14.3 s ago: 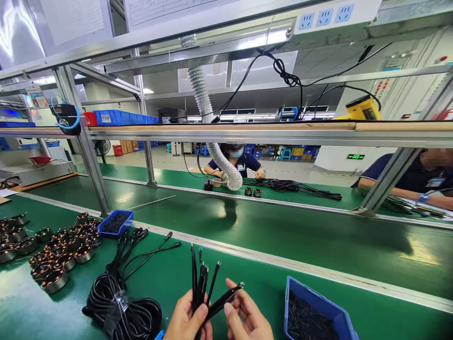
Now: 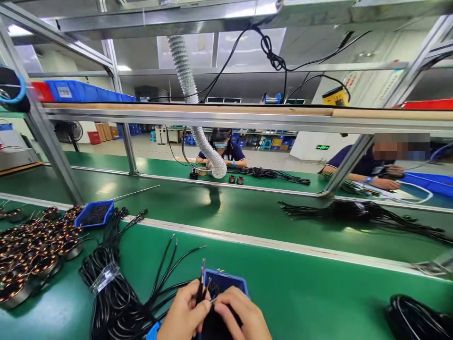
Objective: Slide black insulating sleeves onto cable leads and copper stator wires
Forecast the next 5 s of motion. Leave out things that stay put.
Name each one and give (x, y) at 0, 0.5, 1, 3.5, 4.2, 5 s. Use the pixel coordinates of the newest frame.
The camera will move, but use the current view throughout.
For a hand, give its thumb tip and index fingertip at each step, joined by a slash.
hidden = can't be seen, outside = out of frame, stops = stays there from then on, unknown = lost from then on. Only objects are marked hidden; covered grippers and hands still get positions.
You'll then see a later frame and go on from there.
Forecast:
left hand: (218, 299)/(210, 303) (221, 305)/(209, 308) (221, 305)/(208, 308) (221, 308)/(214, 312) (219, 317)/(210, 306) (205, 290)/(209, 289)

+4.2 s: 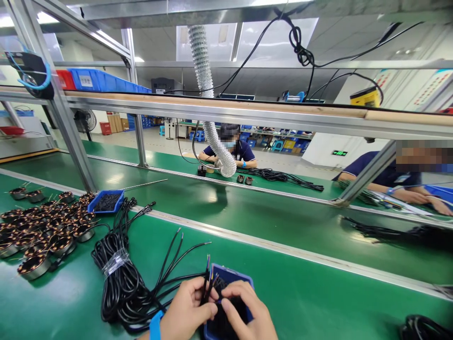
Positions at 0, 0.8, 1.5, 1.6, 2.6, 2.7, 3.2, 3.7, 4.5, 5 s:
left hand: (223, 311)/(214, 299) (212, 284)/(214, 284) (221, 291)/(216, 297) (222, 293)/(215, 297) (224, 297)/(217, 303) (224, 297)/(216, 304) (224, 300)/(216, 307) (224, 295)/(217, 306) (226, 301)/(218, 310) (226, 302)/(218, 310)

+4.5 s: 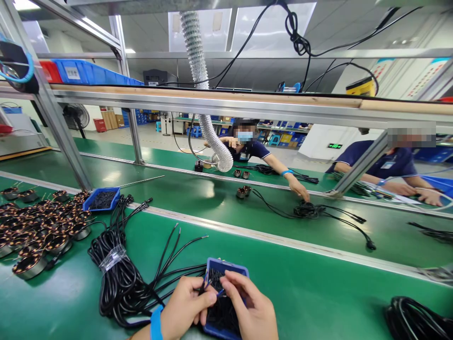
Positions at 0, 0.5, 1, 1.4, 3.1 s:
left hand: (222, 292)/(215, 301) (222, 293)/(215, 301) (221, 291)/(216, 294) (217, 298)/(214, 293) (209, 280)/(206, 285)
right hand: (225, 283)/(223, 276) (221, 284)/(220, 284) (221, 288)/(218, 284) (226, 290)/(224, 294) (225, 282)/(218, 286)

